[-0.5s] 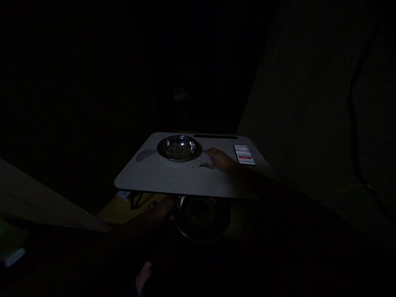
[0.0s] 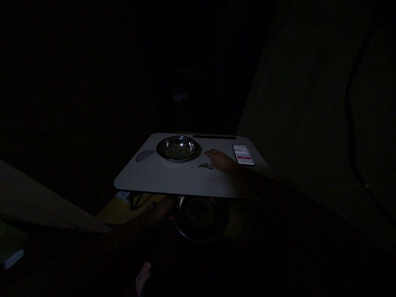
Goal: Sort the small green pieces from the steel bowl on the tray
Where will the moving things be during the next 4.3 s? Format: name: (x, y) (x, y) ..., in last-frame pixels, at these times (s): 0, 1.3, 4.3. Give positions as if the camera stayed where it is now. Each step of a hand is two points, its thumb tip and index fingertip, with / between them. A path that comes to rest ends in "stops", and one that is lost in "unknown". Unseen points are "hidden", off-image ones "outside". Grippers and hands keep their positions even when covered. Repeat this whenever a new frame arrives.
clear plastic protractor: hidden (217, 166) (222, 156)
right hand: (212, 159)/(203, 154) (220, 160)/(219, 160) (228, 155)/(225, 155)

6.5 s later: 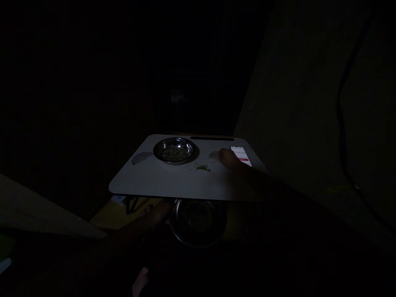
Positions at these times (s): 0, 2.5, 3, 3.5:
clear plastic protractor: (214, 156) (219, 165) (220, 166) (216, 167)
right hand: (220, 156)/(218, 156) (225, 164)/(222, 164) (227, 166)/(224, 167) (224, 168)/(219, 167)

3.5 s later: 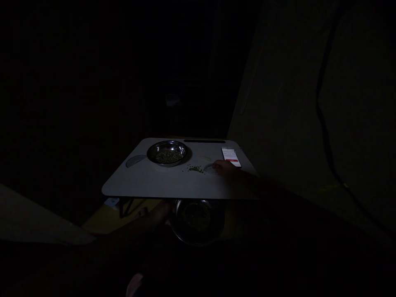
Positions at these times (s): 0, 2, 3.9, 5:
clear plastic protractor: (209, 168) (194, 189) (185, 169) (196, 158)
right hand: (216, 169)/(212, 169) (202, 190)/(198, 188) (190, 168)/(189, 169) (200, 158)/(200, 160)

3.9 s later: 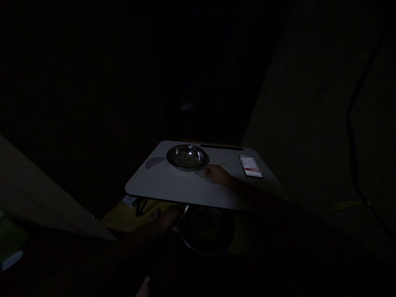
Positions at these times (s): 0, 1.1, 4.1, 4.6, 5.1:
clear plastic protractor: (202, 173) (214, 163) (226, 178) stops
left hand: (181, 217)/(184, 218) (183, 215)/(185, 215) (193, 216)/(196, 211) unknown
right hand: (207, 173)/(206, 174) (218, 164)/(217, 165) (233, 179)/(231, 181) stops

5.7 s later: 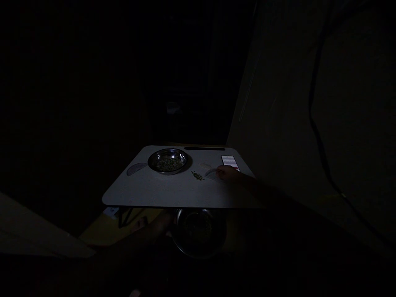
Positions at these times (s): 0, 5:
clear plastic protractor: (212, 174) (208, 182)
right hand: (218, 174)/(217, 176) (216, 182)/(215, 184)

